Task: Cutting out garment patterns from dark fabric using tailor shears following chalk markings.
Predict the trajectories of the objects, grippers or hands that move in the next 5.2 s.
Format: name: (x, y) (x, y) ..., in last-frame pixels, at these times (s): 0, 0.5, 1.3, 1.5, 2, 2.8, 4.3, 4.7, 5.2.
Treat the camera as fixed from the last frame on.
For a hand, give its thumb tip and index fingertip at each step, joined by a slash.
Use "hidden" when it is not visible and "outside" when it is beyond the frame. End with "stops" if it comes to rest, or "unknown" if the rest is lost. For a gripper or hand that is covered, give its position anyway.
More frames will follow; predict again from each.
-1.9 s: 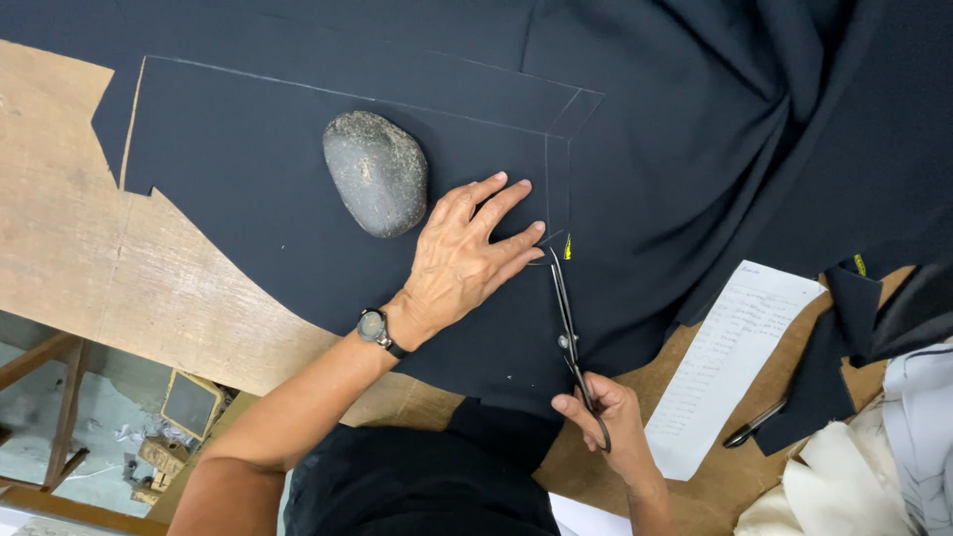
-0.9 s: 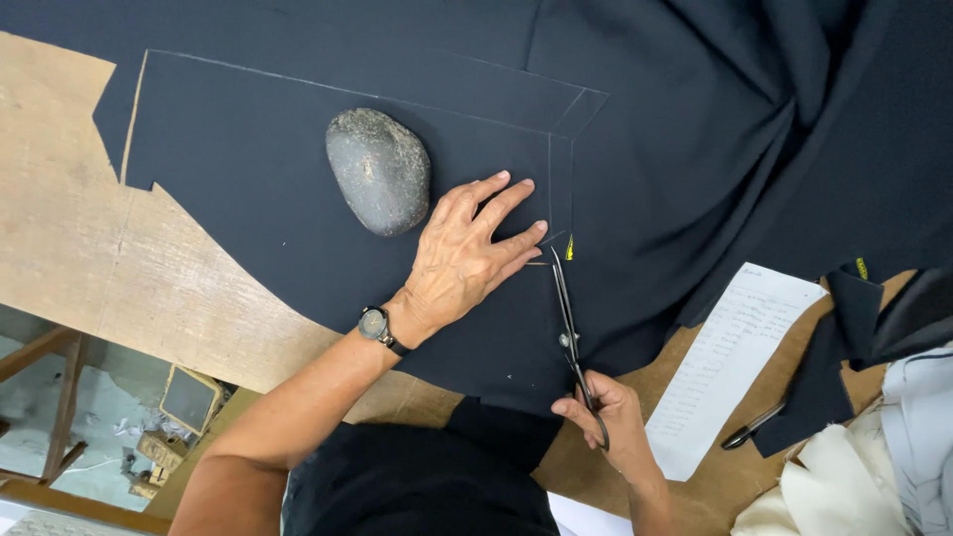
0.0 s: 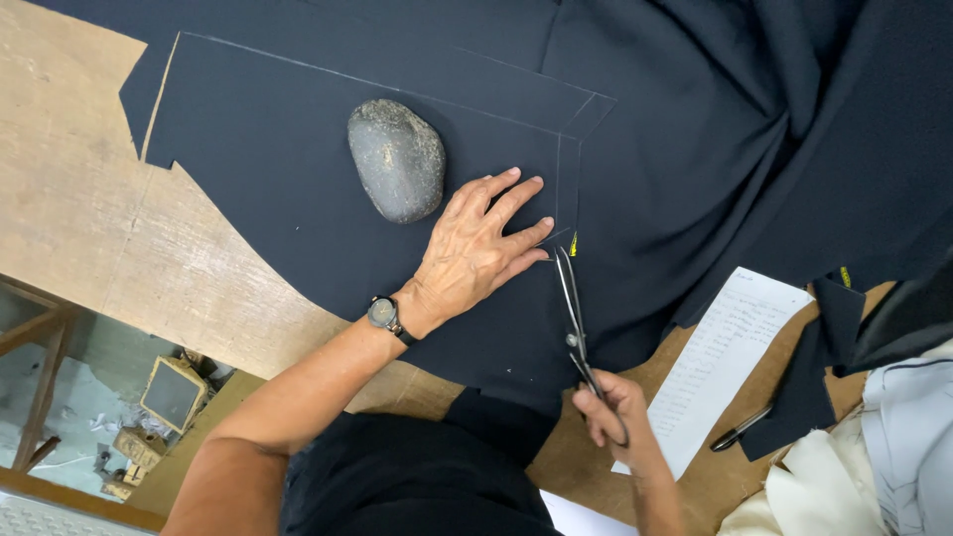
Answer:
metal tailor shears: (578, 341) (626, 307) (644, 280) (644, 278) (645, 282) (649, 282) (596, 369) (565, 363) (557, 356)
left hand: (547, 251)/(548, 224) (548, 254)/(547, 227) (549, 254)/(551, 224) (549, 253)/(551, 223) (550, 253)/(553, 225) (552, 254)/(555, 224) (532, 208)/(570, 202) (542, 223)/(571, 226) (553, 239)/(565, 245)
right hand: (573, 392)/(589, 412) (650, 360)/(693, 366) (681, 329)/(738, 296) (684, 323)/(748, 291) (686, 336)/(746, 299) (696, 334)/(746, 299) (611, 428)/(618, 457) (578, 407)/(569, 442) (594, 405)/(563, 440)

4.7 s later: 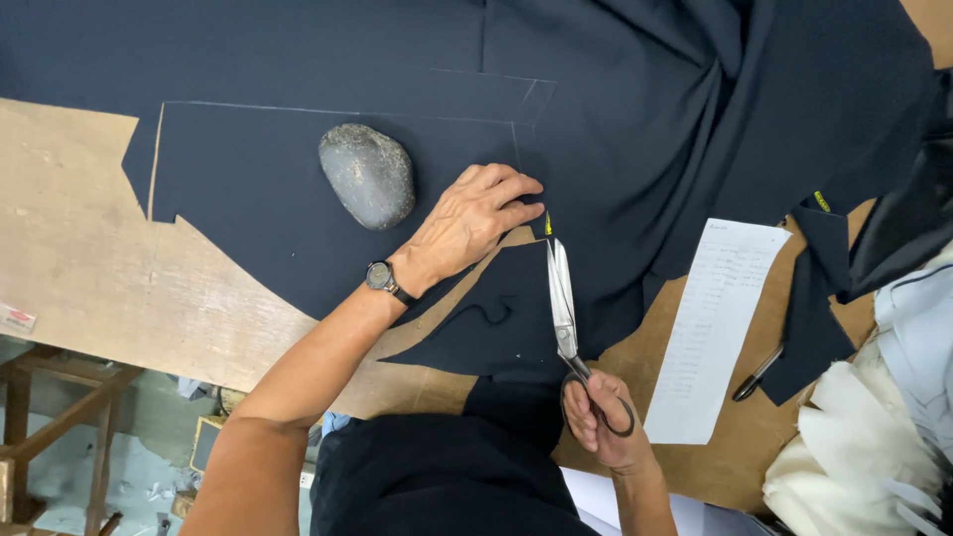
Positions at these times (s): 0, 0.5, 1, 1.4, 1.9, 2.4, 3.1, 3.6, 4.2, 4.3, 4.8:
metal tailor shears: (566, 337) (559, 333) (523, 325) (478, 294) (473, 279) (470, 274) (469, 280) (482, 301) (561, 317) (566, 315) (568, 307)
left hand: (515, 208)/(541, 205) (528, 221)/(539, 224) stops
right hand: (585, 376)/(584, 412) (602, 372)/(579, 411) (539, 372)/(504, 406) (467, 327)/(424, 350) (450, 298)/(412, 325) (440, 288)/(402, 315) (439, 300)/(404, 327) (462, 338)/(427, 363) (595, 345)/(579, 387) (601, 342)/(587, 385) (558, 356)/(597, 383)

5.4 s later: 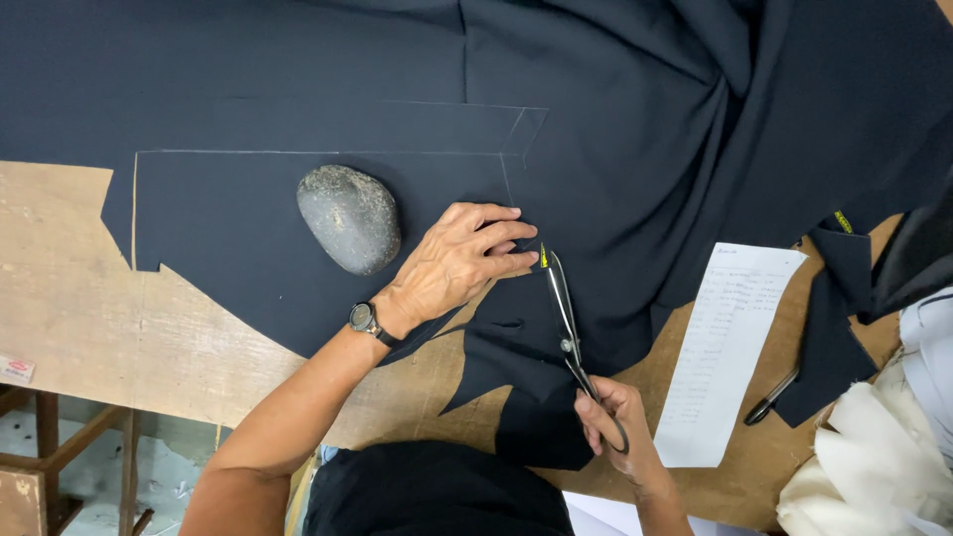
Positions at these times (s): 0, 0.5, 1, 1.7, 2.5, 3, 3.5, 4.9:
metal tailor shears: (572, 345) (570, 348) (568, 344) (566, 345) (566, 347) (567, 345) (568, 344) (560, 310)
left hand: (515, 249)/(534, 259) (514, 249)/(535, 257) (516, 248)/(538, 259) (515, 247)/(539, 259) (514, 247)/(538, 257) (516, 250)/(530, 250) (511, 247)/(529, 250) (500, 241)/(510, 251)
right hand: (574, 395)/(585, 421) (578, 394)/(597, 429) (560, 397)/(597, 422) (558, 396)/(596, 421) (568, 396)/(596, 421) (560, 397)/(597, 421) (556, 399)/(594, 422) (547, 362)/(588, 389)

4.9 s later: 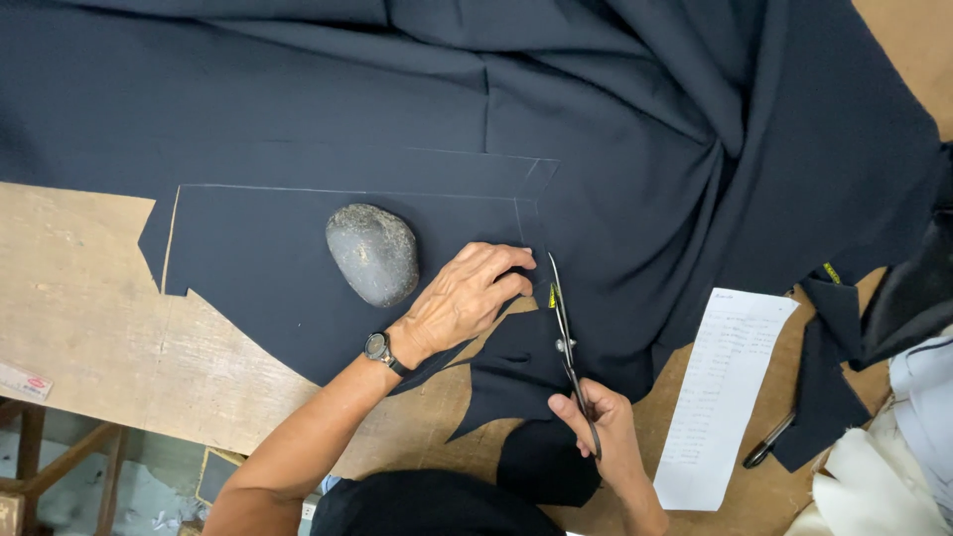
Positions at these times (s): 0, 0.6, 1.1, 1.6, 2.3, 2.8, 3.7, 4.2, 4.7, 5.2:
metal tailor shears: (566, 345) (565, 338) (562, 328) (558, 310) (558, 304) (557, 306) (555, 304) (549, 303) (534, 297) (506, 278)
left hand: (513, 279)/(522, 289) (510, 247)/(534, 237) (506, 197)/(522, 186) (504, 195)/(521, 187) (504, 193)/(519, 185) (497, 193)/(520, 188) (502, 193)/(527, 188) (502, 189)/(523, 190) (505, 198)/(522, 196) (497, 203)/(529, 185)
right hand: (552, 396)/(592, 425) (553, 387)/(589, 417) (543, 380)/(587, 408) (545, 357)/(577, 389) (543, 353)/(576, 384) (544, 354)/(575, 386) (539, 352)/(576, 384) (534, 348)/(562, 389) (511, 335)/(519, 375) (475, 307)/(468, 350)

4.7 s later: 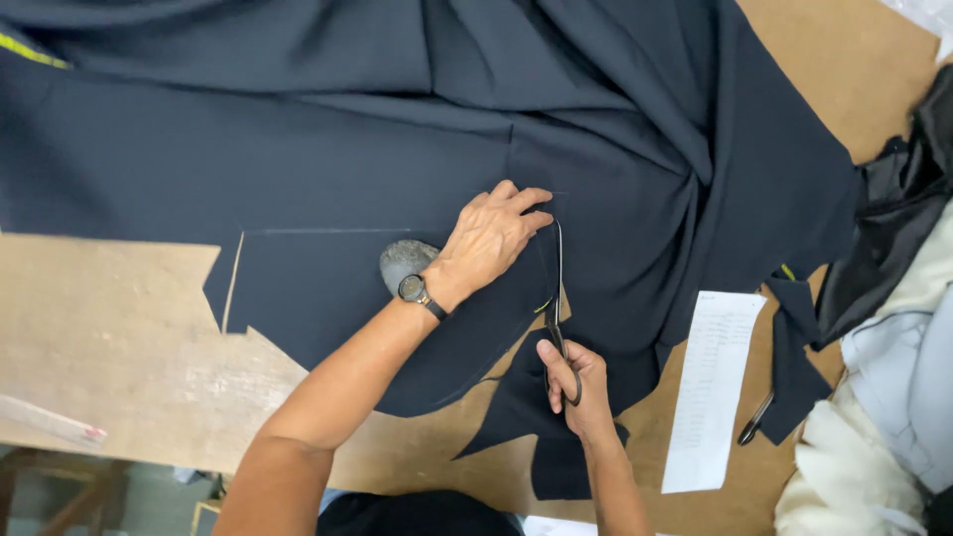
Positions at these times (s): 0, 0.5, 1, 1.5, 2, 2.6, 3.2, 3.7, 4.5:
metal tailor shears: (557, 308) (532, 294) (530, 283) (528, 283) (535, 272) (532, 269) (571, 285) (616, 249) (651, 203)
left hand: (529, 225)/(543, 223) (521, 230)/(548, 214) (509, 225)/(549, 207) (507, 225)/(549, 205) (505, 224)/(553, 206) (504, 226)/(552, 206) (533, 235)/(553, 213) (537, 237)/(552, 206) (531, 244)/(551, 206)
right hand: (541, 343)/(551, 378) (508, 321)/(505, 360) (501, 311)/(507, 353) (496, 311)/(513, 358) (501, 296)/(519, 342) (498, 297)/(516, 342) (589, 309)/(570, 351) (655, 252)/(659, 296) (689, 239)/(732, 214)

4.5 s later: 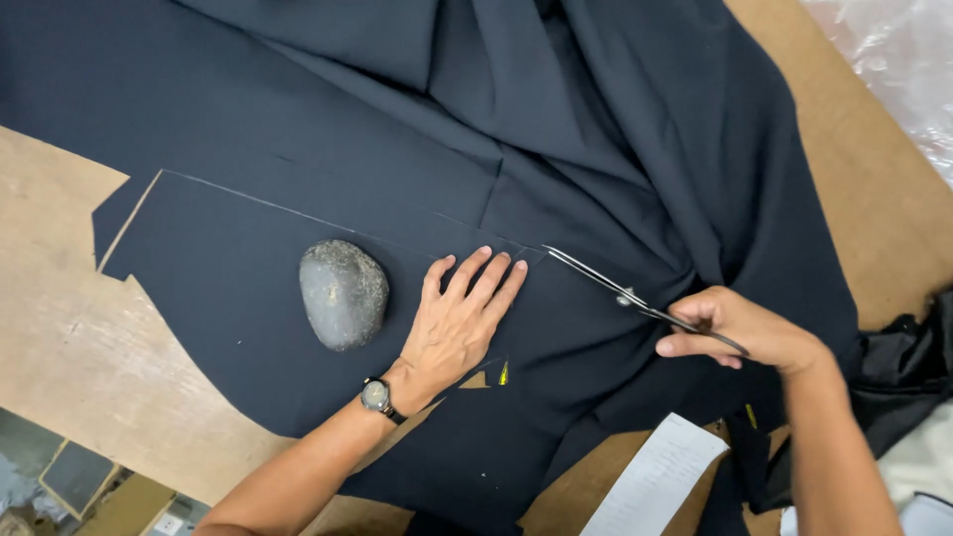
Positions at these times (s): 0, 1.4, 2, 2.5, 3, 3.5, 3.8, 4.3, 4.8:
metal tailor shears: (631, 298) (632, 278) (627, 280) (601, 273) (588, 270) (567, 265) (565, 264) (547, 256) (551, 257)
left hand: (485, 297)/(520, 265) (482, 297)/(518, 266) (483, 293)/(518, 265) (476, 294)/(518, 266) (488, 298)/(522, 270) (488, 298)/(520, 271) (489, 302)/(516, 275) (247, 225)/(265, 191) (248, 220)/(253, 194)
right hand: (657, 350)/(711, 342) (669, 326)/(722, 299) (665, 327)/(716, 306) (633, 322)/(687, 297) (621, 320)/(673, 293) (596, 315)/(651, 281) (593, 314)/(647, 286) (577, 305)/(631, 274) (580, 310)/(632, 277)

